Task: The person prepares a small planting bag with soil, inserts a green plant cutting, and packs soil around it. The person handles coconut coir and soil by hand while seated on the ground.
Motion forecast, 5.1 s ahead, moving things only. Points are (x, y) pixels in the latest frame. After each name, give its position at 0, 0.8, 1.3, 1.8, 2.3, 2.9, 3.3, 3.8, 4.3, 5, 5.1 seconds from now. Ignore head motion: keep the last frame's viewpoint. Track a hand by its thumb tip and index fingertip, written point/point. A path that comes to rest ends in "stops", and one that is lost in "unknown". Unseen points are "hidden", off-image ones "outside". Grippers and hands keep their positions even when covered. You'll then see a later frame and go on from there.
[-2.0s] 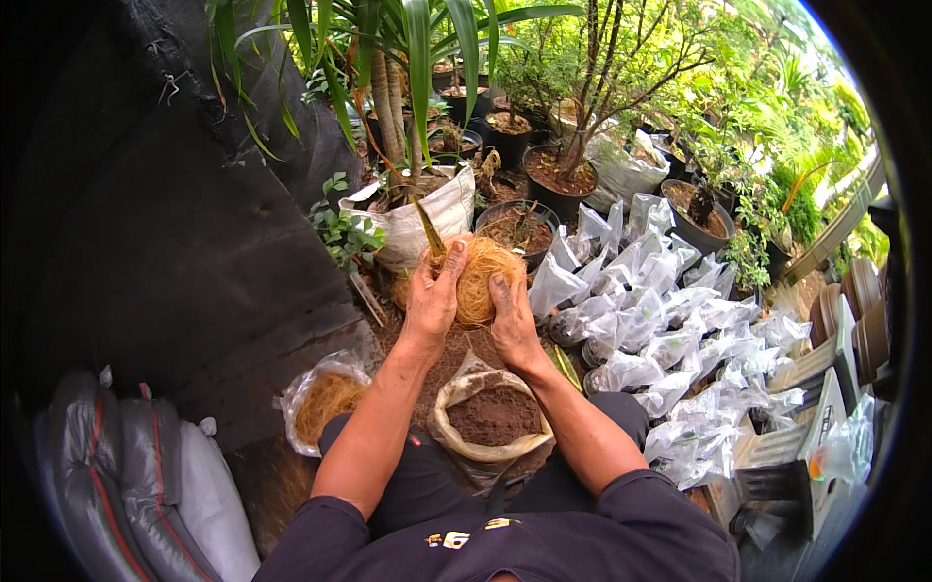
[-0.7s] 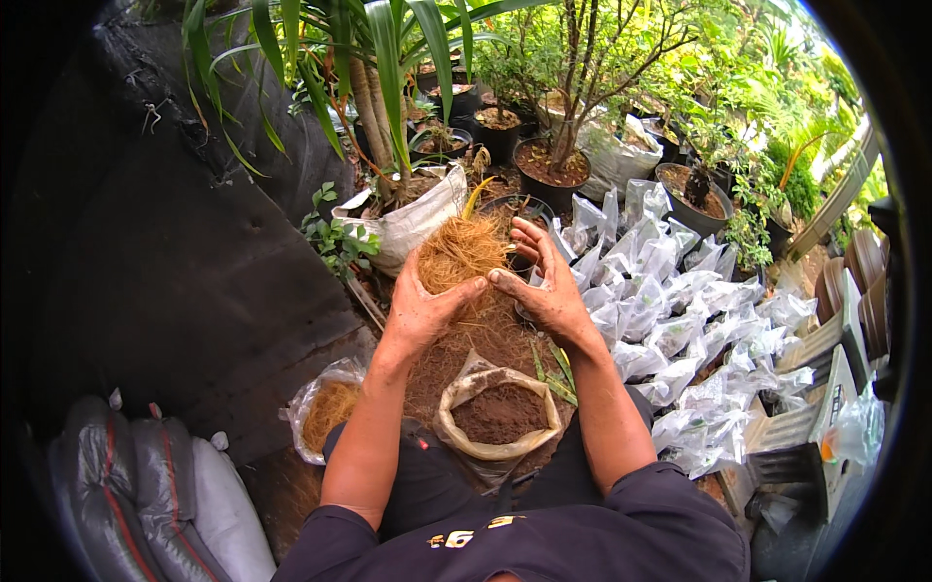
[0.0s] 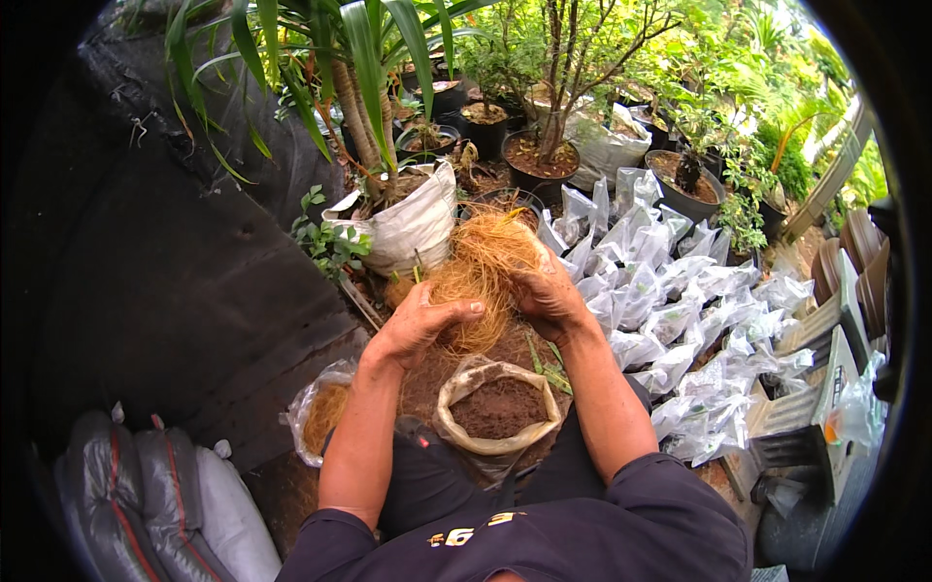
coir ball with green cutting: (466, 295) (315, 263) (249, 275) (445, 252) (464, 268) (453, 261) (468, 260) (459, 259) (446, 261) (474, 262) (481, 254)
loose tuft of coconut coir: (508, 247) (568, 234) hidden hidden hidden hidden hidden hidden hidden hidden hidden
left hand: (478, 308)/(482, 286) (313, 263)/(314, 250) (240, 272)/(249, 257) (420, 244)/(430, 232) (446, 241)/(451, 239) (422, 246)/(437, 235) (476, 256)/(457, 236) (445, 246)/(453, 239) (392, 253)/(427, 234) (427, 250)/(441, 245) (427, 255)/(448, 255)
right hand: (496, 255)/(481, 229) (576, 222)/(566, 215) (345, 397)/(336, 353) (426, 265)/(443, 230) (488, 244)/(482, 231) (464, 257)/(471, 235) (490, 246)/(475, 238) (449, 282)/(456, 227) (446, 287)/(444, 249) (456, 264)/(481, 228) (474, 251)/(495, 225)

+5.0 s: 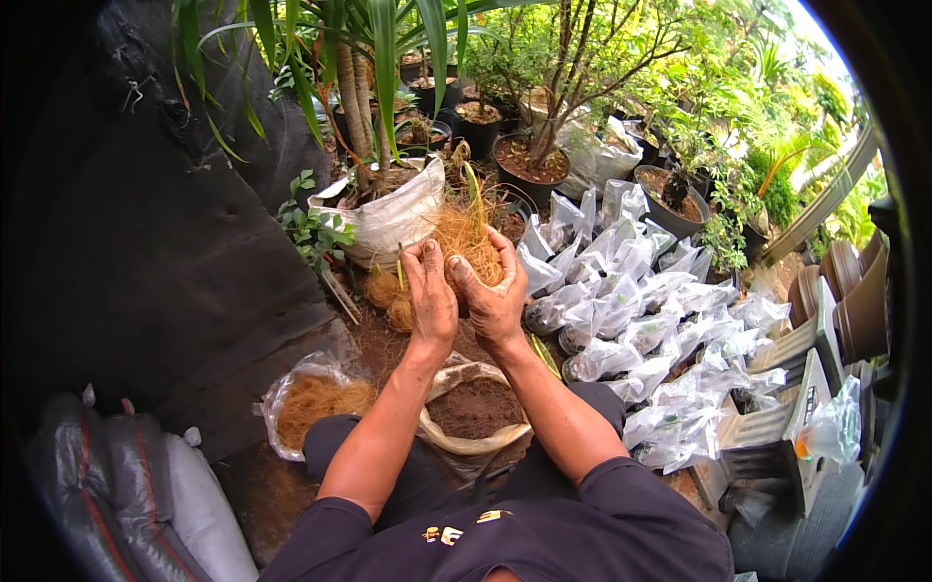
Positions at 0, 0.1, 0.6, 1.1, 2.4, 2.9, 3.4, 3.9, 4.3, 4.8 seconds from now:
coir ball with green cutting: (469, 262) (476, 254) (477, 266) (476, 278) (428, 244) (445, 241) (476, 261) (480, 268) stops
left hand: (424, 246)/(436, 242) (423, 252)/(442, 252) (431, 248)/(456, 247) (433, 250)/(465, 250) (432, 245)/(404, 230) (447, 248)/(407, 227) (498, 284)/(448, 240) (493, 277)/(452, 243) (469, 268)/(455, 254) (476, 267)/(460, 251)
right hand: (453, 262)/(478, 228) (472, 251)/(492, 227) (479, 251)/(480, 225) (471, 256)/(468, 243) (511, 229)/(517, 208) (494, 243)/(497, 220) (488, 233)/(480, 224) (488, 243)/(473, 236) stops

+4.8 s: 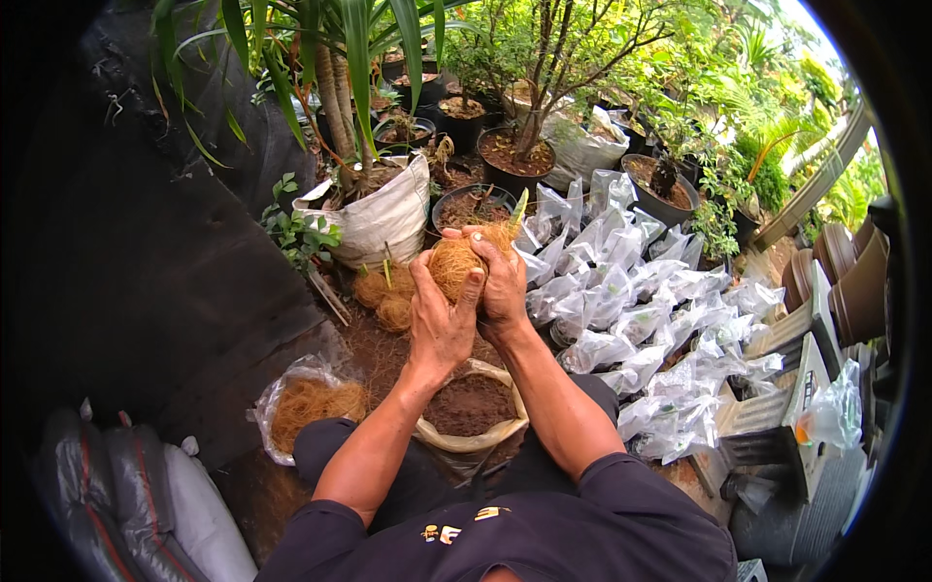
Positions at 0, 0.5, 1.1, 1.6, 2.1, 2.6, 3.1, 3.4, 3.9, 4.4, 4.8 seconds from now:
coir ball with green cutting: (459, 269) (463, 280) (454, 274) (456, 274) (439, 283) (438, 291) (429, 280) (438, 288) (439, 294) (432, 262) (430, 263)
left hand: (457, 264)/(442, 248) (436, 251)/(459, 246) (444, 258)/(440, 248) (449, 258)/(445, 244) (402, 248)/(439, 250) (451, 258)/(442, 241) (402, 244)/(424, 238) (404, 249)/(423, 245) (412, 249)/(443, 253) (387, 240)/(416, 233) (397, 242)/(416, 232)
right hand: (476, 238)/(461, 232) (474, 243)/(454, 243) (475, 239)/(455, 238) (478, 236)/(463, 235) (455, 247)/(442, 240) (450, 258)/(442, 253) (419, 288)/(441, 242) (431, 289)/(438, 252) (425, 299)/(440, 260) (419, 287)/(440, 238) (416, 289)/(436, 233)

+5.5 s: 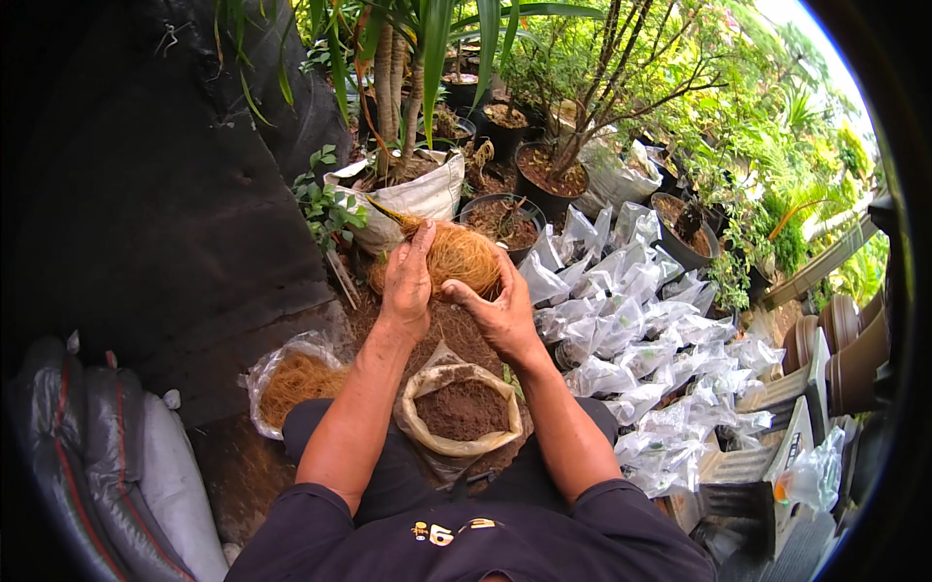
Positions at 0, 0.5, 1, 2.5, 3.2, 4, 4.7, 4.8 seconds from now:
coir ball with green cutting: (457, 260) (451, 261) (449, 267) (450, 285) (421, 281) (438, 296) stops
left hand: (419, 228)/(448, 227) (416, 223)/(446, 230) (414, 223)/(443, 229) (411, 239)/(383, 218) (397, 283)/(380, 262) (424, 309)/(409, 282) (410, 393)/(407, 384) (418, 386)/(413, 378)
right hand: (443, 290)/(469, 237) (443, 292)/(470, 238) (438, 298)/(464, 237) (446, 304)/(466, 268) (433, 312)/(443, 281) (482, 372)/(494, 370) (499, 388)/(502, 378) (500, 394)/(506, 384)

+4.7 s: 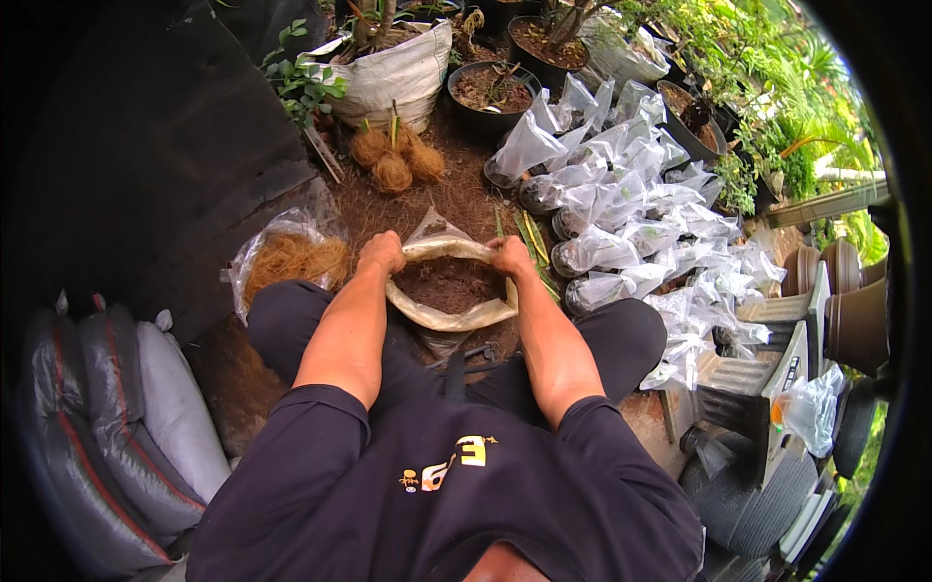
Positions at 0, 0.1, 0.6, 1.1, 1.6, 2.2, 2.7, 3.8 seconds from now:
beige plastic bag of soil: (450, 285) (451, 283) (447, 286) (453, 280) (436, 270) (443, 257) (451, 253) (442, 247)
left hand: (400, 264)/(396, 255) (407, 255)/(402, 248) (440, 297)/(439, 294) (442, 294)/(441, 290) (405, 256)/(403, 254) (416, 228)/(420, 232) (403, 246)/(402, 245) (411, 242)/(395, 235)
right hand: (493, 257)/(496, 247) (495, 264)/(501, 254) (462, 228)/(464, 213) (484, 229)/(483, 218) (485, 255)/(483, 257) (497, 233)/(494, 231) (502, 222)/(502, 214) (465, 258)/(482, 253)

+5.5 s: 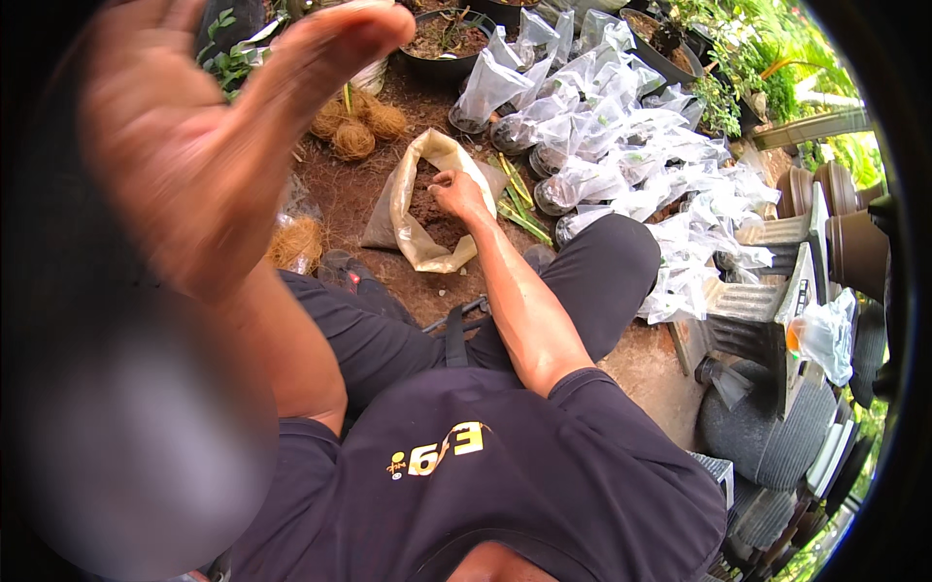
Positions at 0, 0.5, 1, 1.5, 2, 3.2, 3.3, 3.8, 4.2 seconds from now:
beige plastic bag of soil: (435, 204) (425, 188) (410, 178) (442, 207) (435, 204) (433, 209) (433, 209) (432, 214) (400, 208)
left hand: (393, 36)/outside (362, 196)/(360, 193) (323, 174)/(328, 175) (414, 184)/(407, 177) (408, 202)/(397, 200) (418, 219)/(419, 205) (418, 219)/(420, 206) (380, 198)/(367, 188) (353, 172)/(349, 169)
right hand: (431, 192)/(438, 183) (476, 189)/(486, 177) (490, 166)/(488, 169) (435, 198)/(437, 186) (456, 195)/(462, 180) (451, 196)/(446, 186) (453, 193)/(448, 182) (476, 204)/(484, 196) (443, 202)/(446, 193)

